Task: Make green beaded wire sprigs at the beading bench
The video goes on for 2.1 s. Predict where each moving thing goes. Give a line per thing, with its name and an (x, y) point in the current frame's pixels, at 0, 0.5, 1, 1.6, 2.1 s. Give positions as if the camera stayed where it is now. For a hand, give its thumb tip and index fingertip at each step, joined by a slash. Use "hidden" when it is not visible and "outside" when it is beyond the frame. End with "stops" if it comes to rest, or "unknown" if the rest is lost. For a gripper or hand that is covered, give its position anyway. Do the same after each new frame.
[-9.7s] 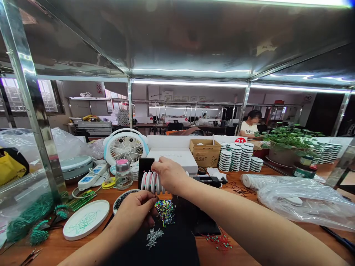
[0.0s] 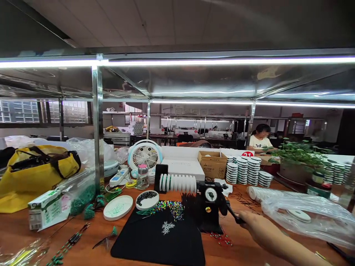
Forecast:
black winder crank handle: hidden (235, 224) (240, 209) (231, 193) (230, 198)

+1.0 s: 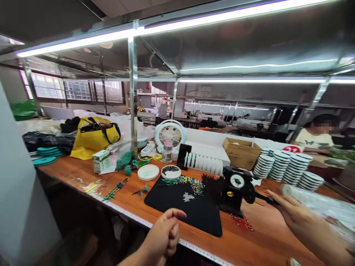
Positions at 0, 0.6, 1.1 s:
black winder crank handle: (272, 201) (265, 182) (265, 187)
left hand: (181, 216)/(183, 217) (181, 217)/(183, 217) (173, 238)/(173, 240)
right hand: (280, 206)/(268, 192) (261, 184)/(255, 177) (180, 215)/(180, 209)

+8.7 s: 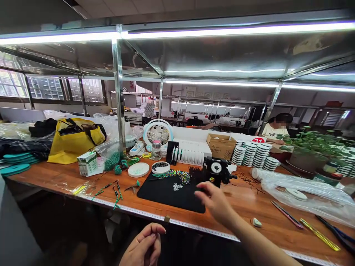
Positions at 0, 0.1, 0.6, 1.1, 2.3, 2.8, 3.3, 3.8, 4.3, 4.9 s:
thin wire with green and black beads: hidden (180, 201) (164, 214) (174, 214) (177, 213) (177, 212) (176, 212) (177, 212) (178, 211) (180, 213)
left hand: (157, 230)/(163, 233) (156, 230)/(162, 233) (153, 229)/(158, 223) (119, 217)/(114, 230) (170, 227)/(168, 237) (162, 232)/(157, 240) (172, 215)/(172, 217) (173, 216)/(173, 222) (173, 226)/(171, 241) (165, 222)/(154, 215)
right hand: (199, 192)/(199, 187) (173, 205)/(178, 194) (159, 199)/(157, 210) (172, 198)/(171, 208) (176, 197)/(173, 207) stops

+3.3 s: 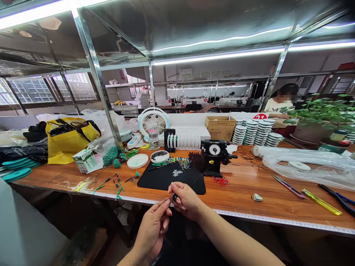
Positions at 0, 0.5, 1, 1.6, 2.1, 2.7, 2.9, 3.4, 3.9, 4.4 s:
thin wire with green and black beads: (174, 197) (175, 198) (175, 196) (177, 198) (177, 200) (169, 203) (169, 204) (167, 201) stops
left hand: (169, 201)/(171, 202) (170, 202)/(172, 207) (171, 211)/(171, 224) (162, 208)/(152, 203) (157, 222)/(157, 199) (170, 209)/(173, 211) unknown
right hand: (172, 183)/(170, 192) (172, 183)/(170, 192) (172, 183)/(170, 192) (173, 183)/(172, 192) (172, 184)/(171, 194) (168, 189)/(166, 199) (167, 191)/(165, 197) (168, 205)/(166, 205) (169, 202)/(168, 201) (164, 202)/(166, 205)

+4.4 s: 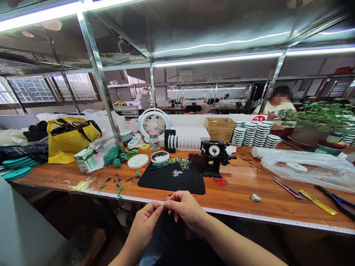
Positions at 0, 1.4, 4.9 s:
thin wire with green and black beads: (167, 200) (173, 193) hidden
left hand: (165, 205)/(168, 211) (160, 209)/(160, 216) unknown
right hand: (165, 201)/(167, 204) (175, 185)/(175, 190) (236, 162)/(231, 153)

